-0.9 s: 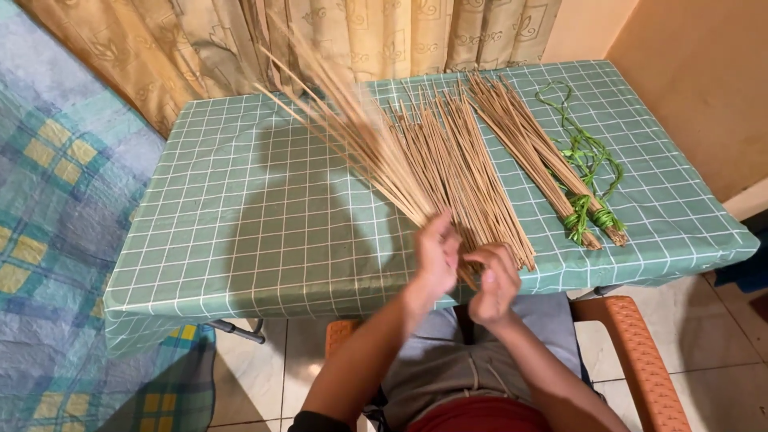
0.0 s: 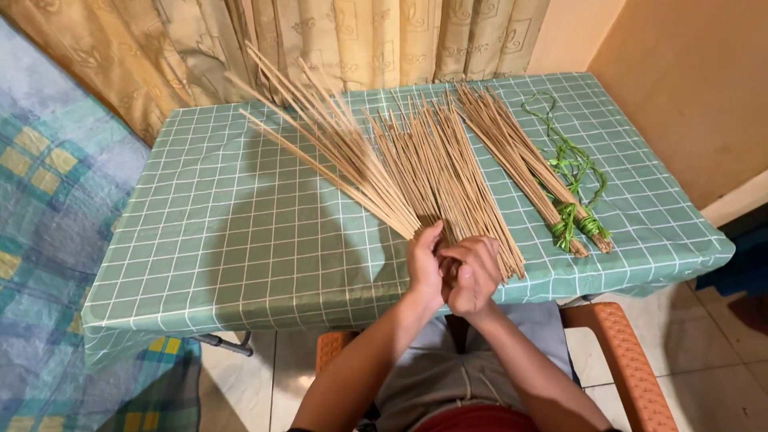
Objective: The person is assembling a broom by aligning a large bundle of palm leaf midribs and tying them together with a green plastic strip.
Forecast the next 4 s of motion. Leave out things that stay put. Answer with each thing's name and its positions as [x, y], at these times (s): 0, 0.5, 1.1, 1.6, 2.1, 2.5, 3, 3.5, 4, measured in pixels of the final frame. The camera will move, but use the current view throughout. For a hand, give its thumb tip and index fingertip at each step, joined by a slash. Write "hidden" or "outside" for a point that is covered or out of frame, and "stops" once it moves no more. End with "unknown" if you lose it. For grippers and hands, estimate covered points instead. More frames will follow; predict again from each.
fanned bundle of palm leaf midribs: [358, 168] [365, 164] [391, 141] [349, 153] [350, 148] [350, 148] [353, 138] [358, 146] [343, 152]
left hand: [439, 219]/[439, 243] [439, 221]/[429, 248] [443, 209]/[442, 233] [420, 206]/[437, 238] [422, 208]/[423, 237] [424, 214]/[416, 239] [423, 212]/[422, 236] [433, 210]/[430, 232] [411, 203]/[426, 228]
right hand: [468, 268]/[440, 255] [456, 256]/[449, 229] [443, 258]/[444, 255] [485, 259]/[459, 251] [491, 241]/[504, 224] [509, 242]/[509, 240] [521, 231]/[518, 230] [443, 263]/[439, 262] [434, 275]/[439, 260]

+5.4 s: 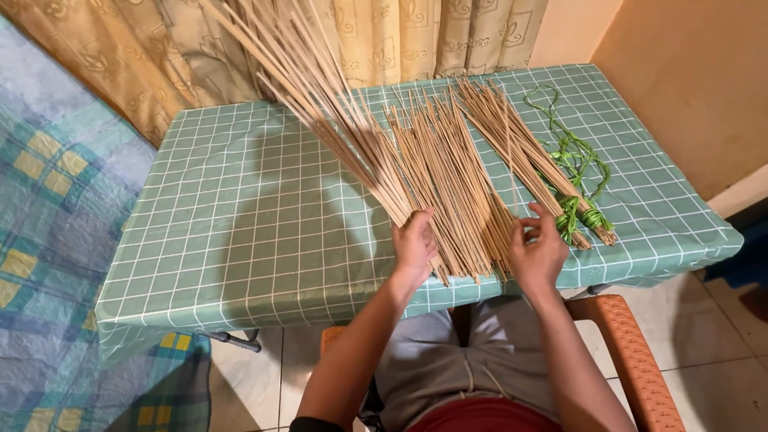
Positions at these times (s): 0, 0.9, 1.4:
fanned bundle of palm leaf midribs: [354, 142] [329, 153] [363, 153]
left hand: [430, 207]/[420, 235] [391, 194]/[403, 217] [438, 210]/[439, 228]
right hand: [519, 227]/[530, 206] [461, 258]/[458, 258] [461, 244]/[457, 238]

